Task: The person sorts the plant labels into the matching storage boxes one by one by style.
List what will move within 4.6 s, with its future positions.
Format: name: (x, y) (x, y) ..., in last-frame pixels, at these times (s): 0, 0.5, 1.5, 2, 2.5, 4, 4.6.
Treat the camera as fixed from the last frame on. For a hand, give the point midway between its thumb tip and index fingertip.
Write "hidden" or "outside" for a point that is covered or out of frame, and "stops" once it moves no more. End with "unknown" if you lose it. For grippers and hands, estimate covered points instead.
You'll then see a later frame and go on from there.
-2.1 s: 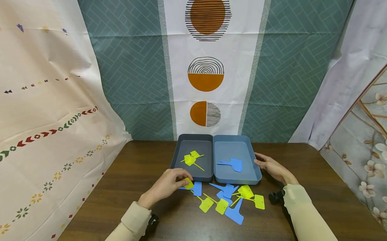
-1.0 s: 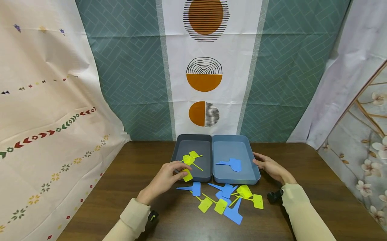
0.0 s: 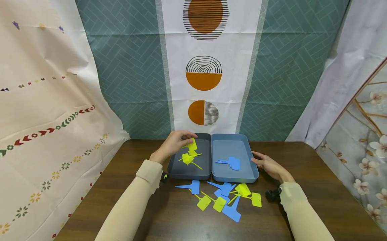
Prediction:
yellow-green plant label: (192, 145) (194, 144) (196, 151) (196, 160) stops
left hand: (193, 141) (196, 140) (199, 146) (199, 146) (198, 147) (192, 185) (192, 192)

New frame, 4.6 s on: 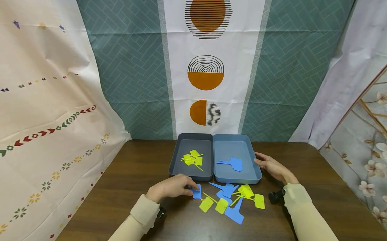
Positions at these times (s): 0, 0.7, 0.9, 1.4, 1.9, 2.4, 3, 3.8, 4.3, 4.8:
blue T-shaped plant label: (197, 191) (196, 194) (195, 194) (197, 190) (201, 185) (204, 183) (215, 173) (228, 162) (234, 157) (238, 153)
left hand: (194, 193) (198, 199) (198, 194) (200, 186) (201, 183) (204, 182) (214, 170) (227, 158) (236, 153) (242, 147)

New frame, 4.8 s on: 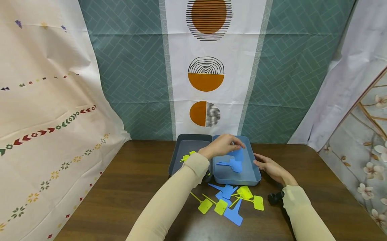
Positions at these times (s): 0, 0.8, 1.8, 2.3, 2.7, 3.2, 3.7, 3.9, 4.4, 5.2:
blue T-shaped plant label: (238, 154) (237, 158) (235, 164) stops
left hand: (241, 148) (242, 148) (241, 146) (232, 154) (218, 170) (209, 189) (208, 203) (208, 209) (205, 211) (205, 203)

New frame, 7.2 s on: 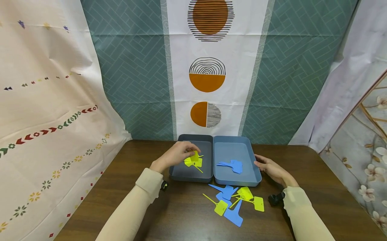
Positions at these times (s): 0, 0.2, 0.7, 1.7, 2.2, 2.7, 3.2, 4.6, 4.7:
left hand: (195, 154) (195, 150) (194, 145) (195, 141) (196, 142) (202, 145) (206, 158) (224, 195) (224, 198)

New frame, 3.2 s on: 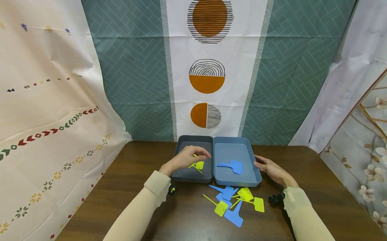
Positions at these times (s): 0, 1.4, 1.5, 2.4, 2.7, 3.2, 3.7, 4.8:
yellow-green plant label: (221, 208) (221, 208) (221, 208) (222, 208) (222, 208) (220, 209) (220, 201) (214, 185)
left hand: (206, 158) (224, 195) (224, 199) (222, 212) (223, 212) (223, 210) (224, 200) (216, 184)

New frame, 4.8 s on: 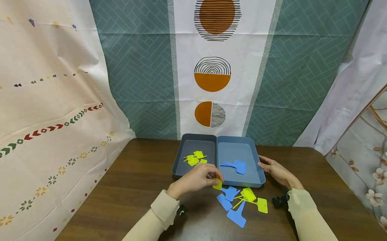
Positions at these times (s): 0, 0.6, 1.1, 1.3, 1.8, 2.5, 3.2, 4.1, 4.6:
yellow-green plant label: (217, 184) (208, 173) (199, 155) (198, 152) (199, 147) (199, 153) stops
left hand: (219, 184) (210, 173) (199, 153) (199, 149) (200, 143) (200, 142) (210, 148) (221, 165) (227, 176)

